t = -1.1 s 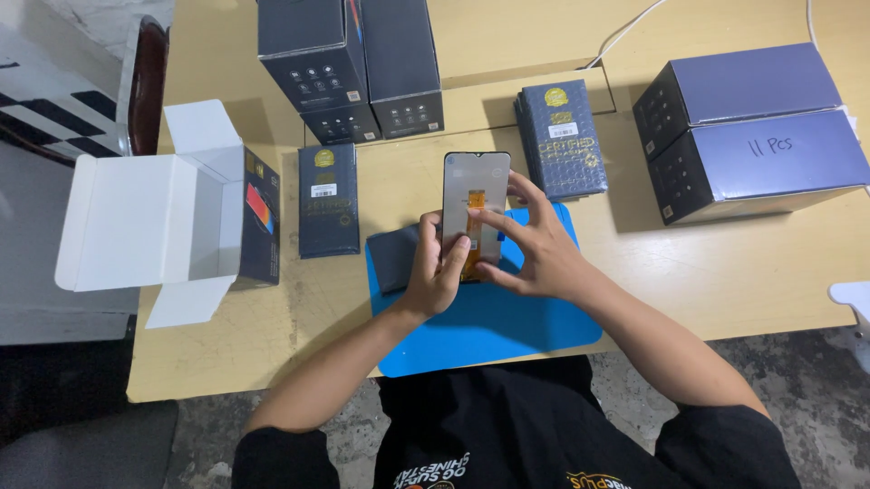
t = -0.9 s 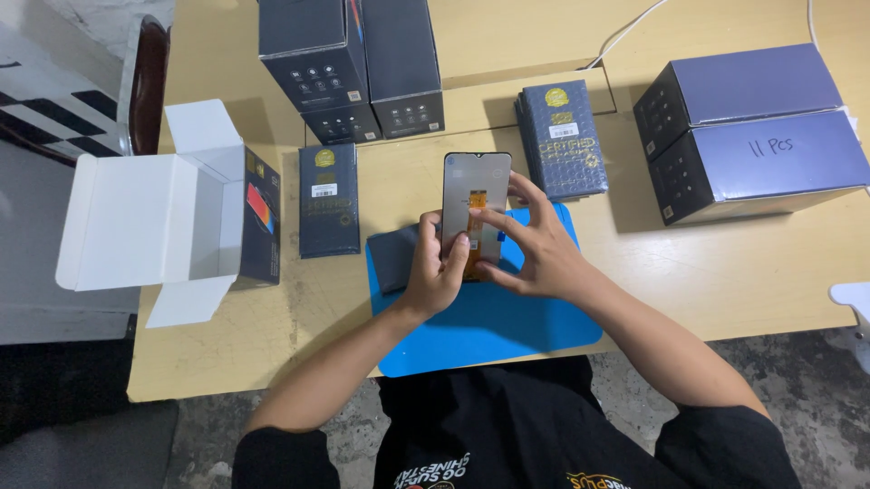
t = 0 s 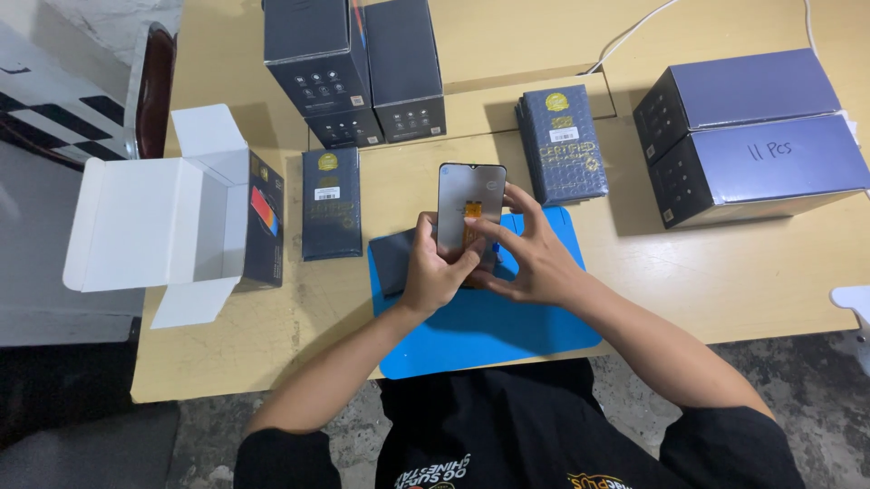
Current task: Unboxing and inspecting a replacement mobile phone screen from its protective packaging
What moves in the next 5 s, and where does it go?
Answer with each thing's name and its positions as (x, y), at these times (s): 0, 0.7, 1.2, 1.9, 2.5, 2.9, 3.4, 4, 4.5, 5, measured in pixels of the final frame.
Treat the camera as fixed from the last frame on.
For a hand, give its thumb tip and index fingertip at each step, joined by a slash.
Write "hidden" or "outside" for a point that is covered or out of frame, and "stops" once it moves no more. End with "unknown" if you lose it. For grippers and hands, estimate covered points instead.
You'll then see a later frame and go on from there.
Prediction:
replacement phone screen: (469, 223) (482, 258) (508, 303) (490, 273) (471, 244) (451, 216) (453, 208) (470, 231) (460, 251) (467, 227)
left hand: (488, 246)/(462, 230) (488, 260)/(492, 257) (516, 329)/(508, 312) (499, 292)/(506, 266) (474, 251)/(489, 232) (464, 229)/(455, 212) (467, 240)/(456, 190) (490, 273)/(469, 223) (442, 285)/(432, 260) (489, 261)/(463, 218)
right hand: (470, 272)/(463, 223) (484, 300)/(484, 222) (530, 241)/(520, 199) (501, 279)/(514, 194) (488, 322)/(475, 226) (488, 281)/(471, 215) (480, 272)/(486, 196) (472, 298)/(472, 202) (481, 298)/(464, 220) (473, 301)/(472, 209)

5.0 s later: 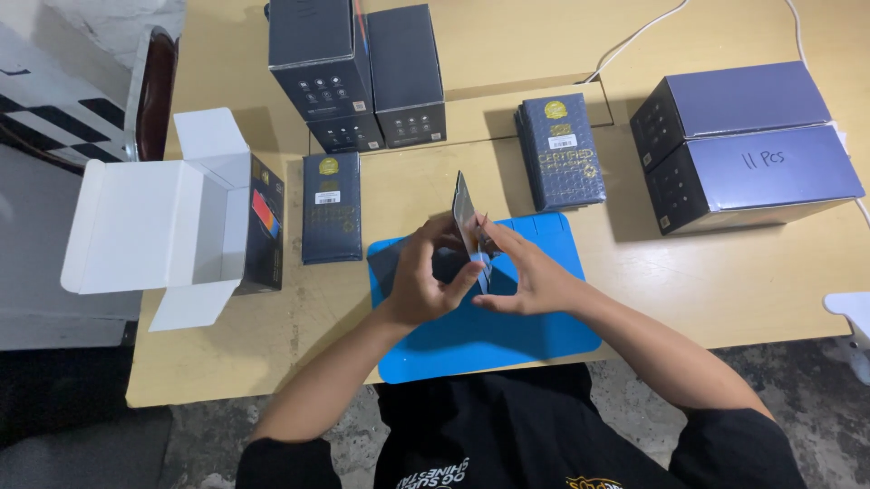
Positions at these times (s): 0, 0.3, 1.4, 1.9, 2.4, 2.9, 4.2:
replacement phone screen: (470, 231) (468, 236) (470, 204) (511, 208) (561, 191) (534, 234) (544, 197)
dark patterned protective sleeve: (405, 261) (405, 261) (405, 261) (405, 261) (437, 258) (429, 260) (426, 268)
left hand: (493, 264)/(467, 222) (479, 259)/(460, 198) (471, 256)/(458, 196) (472, 254)/(508, 227) (499, 276)/(461, 197) (485, 275)/(465, 208) (474, 276)/(460, 209)
right hand: (475, 304)/(475, 213) (476, 291)/(471, 216) (500, 241)/(489, 198) (541, 205)/(520, 217) (600, 165)/(580, 177) (548, 193)/(540, 203) (578, 183)/(572, 184)

